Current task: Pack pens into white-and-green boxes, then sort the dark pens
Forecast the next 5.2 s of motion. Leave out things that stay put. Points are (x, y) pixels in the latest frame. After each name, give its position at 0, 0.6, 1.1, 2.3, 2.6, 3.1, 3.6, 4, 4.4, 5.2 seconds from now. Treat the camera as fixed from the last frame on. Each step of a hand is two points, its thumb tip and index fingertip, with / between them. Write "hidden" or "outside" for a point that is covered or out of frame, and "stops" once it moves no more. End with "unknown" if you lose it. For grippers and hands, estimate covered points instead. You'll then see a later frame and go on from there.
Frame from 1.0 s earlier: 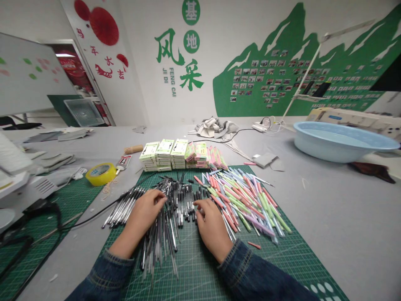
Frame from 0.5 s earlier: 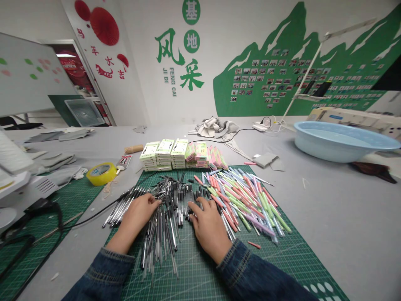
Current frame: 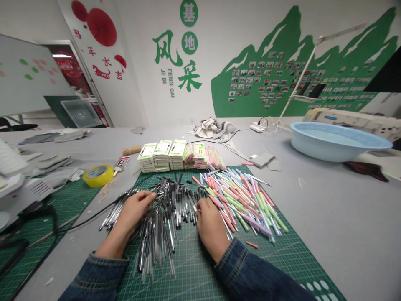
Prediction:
clear pen with black grip: (196, 207) (185, 208) (187, 209) (194, 202) (192, 202) (188, 206) (184, 209) (183, 213) stops
thin pen refill: (154, 194) (150, 187) (149, 187) hidden hidden hidden hidden hidden hidden hidden
left hand: (157, 194)/(155, 199) (141, 187)/(143, 185) (142, 186)/(143, 186) (179, 193)/(183, 194) (177, 191)/(180, 188) (178, 192)/(178, 189) (178, 202)/(178, 199) (178, 205)/(179, 202) (178, 205)/(178, 194) (179, 204)/(179, 197)
right hand: (202, 210)/(196, 210) (196, 213)/(187, 207) (197, 213)/(187, 209) (194, 208)/(190, 209) (193, 210)/(189, 211) (191, 213)/(187, 215) (184, 218)/(187, 218) (182, 221)/(186, 217) (183, 214)/(179, 224) (184, 213)/(178, 225)

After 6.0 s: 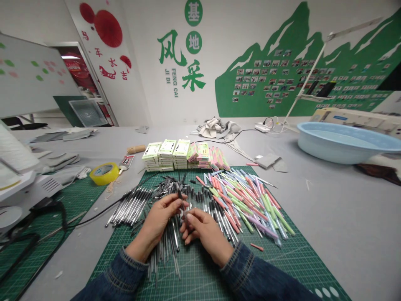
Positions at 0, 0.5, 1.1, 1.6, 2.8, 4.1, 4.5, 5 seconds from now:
clear pen with black grip: (184, 208) (126, 199) hidden hidden hidden hidden hidden hidden
thin pen refill: hidden hidden hidden (154, 210) (150, 187) hidden hidden hidden
left hand: (179, 198)/(182, 194) (128, 199)/(128, 199) (150, 220)/(145, 223) (154, 209)/(149, 214) (145, 185)/(143, 186) (145, 202)/(147, 202) (151, 202)/(151, 203) (175, 200)/(175, 198)
right hand: (188, 214)/(184, 219) (194, 213)/(190, 213) (203, 209)/(197, 206) (200, 212)/(195, 212) (199, 219)/(193, 217) (189, 212)/(188, 207) (189, 213)/(188, 208) (192, 216)/(187, 210)

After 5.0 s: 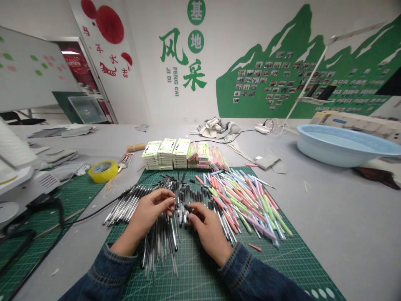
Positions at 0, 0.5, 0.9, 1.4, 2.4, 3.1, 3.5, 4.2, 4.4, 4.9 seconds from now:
clear pen with black grip: (189, 209) (187, 211) (185, 212) (186, 216) (183, 215) (163, 193) (135, 194) hidden hidden hidden
left hand: (174, 199)/(174, 197) (180, 207)/(182, 205) (179, 209)/(181, 208) (179, 211)/(181, 211) (181, 213)/(184, 211) (166, 194)/(168, 190) (139, 195)/(137, 192) (144, 205)/(150, 205) (147, 201)/(151, 202) (155, 196)/(156, 197)
right hand: (191, 215)/(186, 209) (190, 218)/(185, 210) (188, 218)/(186, 221) (183, 222)/(187, 221) (184, 218)/(183, 225) (186, 213)/(183, 218) (195, 207)/(192, 210) (188, 223)/(180, 215) (188, 220)/(184, 216) (190, 218)/(189, 218)

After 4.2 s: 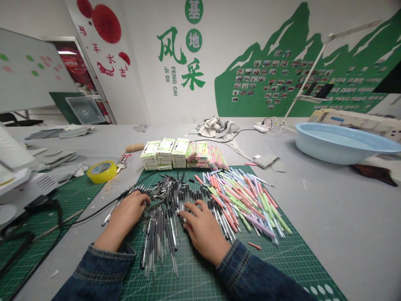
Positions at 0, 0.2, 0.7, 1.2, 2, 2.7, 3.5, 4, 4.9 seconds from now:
clear pen with black grip: hidden hidden hidden (192, 203) (189, 206) (190, 205) (186, 209) (184, 208) (179, 204)
thin pen refill: hidden hidden hidden hidden hidden (161, 209) (160, 197) (175, 197) (156, 189)
left hand: (144, 205)/(150, 205) (147, 201)/(151, 202) (154, 196)/(156, 197) (152, 193)/(156, 192) (164, 194)/(165, 191) (160, 207)/(157, 209) (163, 193)/(162, 199) (174, 196)/(173, 192) (152, 185)/(152, 183)
right hand: (187, 222)/(180, 215) (188, 220)/(184, 215) (190, 217)/(188, 217) (197, 217)/(191, 213) (199, 212)/(191, 206) (199, 211)/(192, 205) (186, 219)/(185, 214) (185, 219)/(185, 218) (186, 213)/(182, 214)

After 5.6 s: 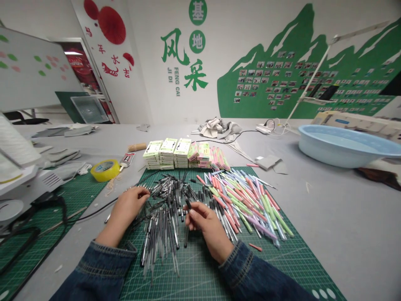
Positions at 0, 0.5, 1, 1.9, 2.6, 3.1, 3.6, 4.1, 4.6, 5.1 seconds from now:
clear pen with black grip: (189, 207) (190, 205) (190, 207) (186, 210) (185, 213) (182, 207) (167, 192) (131, 192) hidden hidden
left hand: (149, 196)/(151, 196) (157, 202)/(159, 202) (162, 197)/(162, 196) (179, 207)/(181, 206) (178, 209)/(180, 209) (176, 201)/(177, 199) (166, 190)/(169, 189) (133, 192)/(130, 192) (164, 194)/(165, 193) (165, 194)/(167, 194)
right hand: (190, 210)/(185, 209) (191, 211)/(187, 210) (191, 212)/(187, 210) (190, 216)/(189, 218) (186, 221)/(188, 222) (186, 217)/(183, 219) (186, 216)/(185, 222) (197, 205)/(197, 218) (198, 205)/(195, 215) (198, 214)/(192, 207)

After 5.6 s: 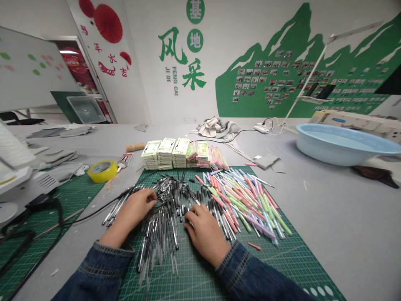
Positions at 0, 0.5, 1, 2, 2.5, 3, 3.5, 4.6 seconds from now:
clear pen with black grip: hidden (186, 214) (177, 209) (187, 209) stops
thin pen refill: hidden (163, 212) (156, 193) hidden hidden hidden hidden hidden
left hand: (155, 202)/(156, 202) (164, 209)/(160, 214) (152, 186)/(150, 186) (155, 195)/(156, 196) (161, 201)/(165, 201) (160, 201)/(163, 200) (164, 194)/(166, 192) (182, 203)/(182, 199)
right hand: (188, 223)/(186, 223) (193, 219)/(187, 220) (191, 221)/(181, 212) (189, 215)/(186, 207) (189, 215)/(186, 208) (189, 216)/(185, 208) (189, 216)/(186, 208) (188, 212)/(186, 215)

